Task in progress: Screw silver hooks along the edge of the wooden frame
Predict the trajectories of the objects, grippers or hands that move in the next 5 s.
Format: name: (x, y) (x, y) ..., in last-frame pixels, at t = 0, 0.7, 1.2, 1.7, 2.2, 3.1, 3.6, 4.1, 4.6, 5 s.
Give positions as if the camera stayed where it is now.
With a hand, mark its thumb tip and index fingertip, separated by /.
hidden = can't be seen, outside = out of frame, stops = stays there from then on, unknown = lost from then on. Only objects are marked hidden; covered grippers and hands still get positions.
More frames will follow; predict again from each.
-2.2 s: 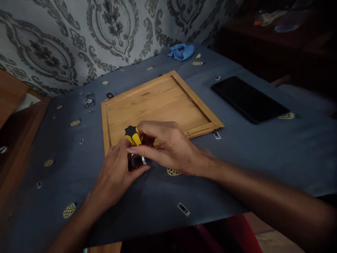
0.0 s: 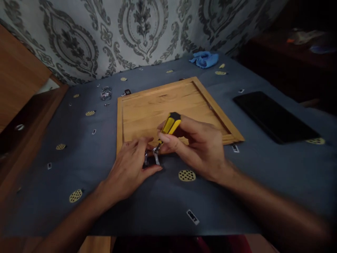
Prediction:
yellow and black screwdriver: (167, 131) (167, 129) (170, 126) (169, 127) (166, 128) (172, 123) stops
left hand: (157, 164)/(154, 143) (157, 165)/(154, 142) (155, 165)/(155, 143) (159, 167)/(154, 142) (110, 125)/(108, 119) (153, 171)/(149, 142) (160, 167)/(154, 137) (157, 164)/(154, 136) (152, 171)/(150, 133) (147, 167)/(151, 138)
right hand: (157, 134)/(166, 142) (155, 134)/(166, 139) (157, 132)/(167, 138) (159, 129)/(167, 138) (155, 132)/(165, 138) (160, 125)/(171, 127) (160, 128)/(168, 128) (161, 125)/(169, 127) stops

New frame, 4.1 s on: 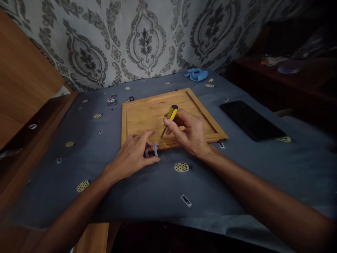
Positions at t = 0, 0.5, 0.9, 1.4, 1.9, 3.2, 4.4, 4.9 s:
yellow and black screwdriver: (170, 119) (170, 119) (170, 119) (170, 118) (174, 114) (171, 127) stops
left hand: (157, 158)/(155, 134) (152, 164)/(152, 131) (148, 161)/(153, 135) (151, 162)/(152, 134) (150, 144)/(147, 128) (111, 102)/(108, 100) (110, 105)/(107, 101) (107, 102)/(104, 99)
right hand: (161, 121)/(167, 124) (161, 121)/(166, 124) (161, 121)/(166, 124) (163, 119)/(167, 124) (168, 110)/(172, 120) (172, 111)/(175, 110) (170, 113)/(172, 118) (170, 114)/(172, 118)

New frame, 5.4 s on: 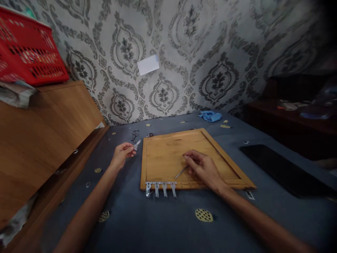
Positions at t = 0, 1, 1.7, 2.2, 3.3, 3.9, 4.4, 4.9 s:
yellow and black screwdriver: (185, 167) (190, 165) (190, 165) (190, 165) (190, 165) (190, 165) (178, 145) (180, 146)
silver metal hook: (137, 145) (157, 181) (190, 177) (183, 188) (179, 187) (178, 185) (166, 169) (181, 183)
left hand: (135, 145)/(135, 144) (156, 175)/(154, 173) (147, 167)/(147, 164) (163, 172)/(164, 170) (185, 198)/(182, 184) (180, 195)/(180, 184) (166, 173)/(166, 164) (179, 193)/(180, 171)
right hand: (182, 156)/(183, 159) (162, 190)/(166, 192) (194, 182)/(190, 178) (185, 197)/(189, 200) (181, 205)/(180, 207) (185, 178)/(183, 189) (182, 150)/(180, 143) (192, 170)/(187, 169)

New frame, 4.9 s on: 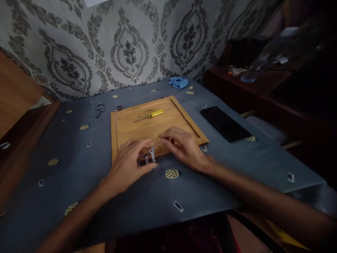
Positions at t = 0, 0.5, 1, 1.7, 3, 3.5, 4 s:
right hand: (162, 138)/(158, 138) (160, 161)/(156, 160) (159, 161)/(155, 161) (163, 157)/(158, 157) (161, 160)/(153, 158) stops

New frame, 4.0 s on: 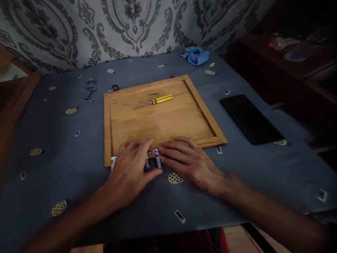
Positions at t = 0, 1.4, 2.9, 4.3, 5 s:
left hand: (156, 167)/(155, 142) (155, 165)/(152, 135) (153, 165)/(153, 137) (155, 167)/(155, 137) (154, 166)/(152, 139)

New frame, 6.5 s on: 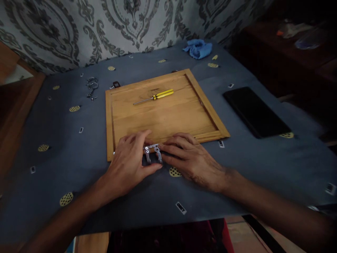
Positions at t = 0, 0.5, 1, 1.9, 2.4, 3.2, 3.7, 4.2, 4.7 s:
left hand: (157, 162)/(153, 133) (157, 161)/(155, 134) (157, 161)/(155, 134) (156, 162)/(155, 134) (122, 129)/(120, 119) (96, 102)/(91, 98) (92, 102)/(87, 98) unknown
right hand: (164, 160)/(158, 158) (163, 161)/(158, 158) (165, 162)/(159, 157) (166, 160)/(159, 156) (168, 157)/(157, 157) (168, 155)/(154, 158) (166, 156)/(154, 158) (164, 160)/(150, 156) (166, 158)/(155, 159)

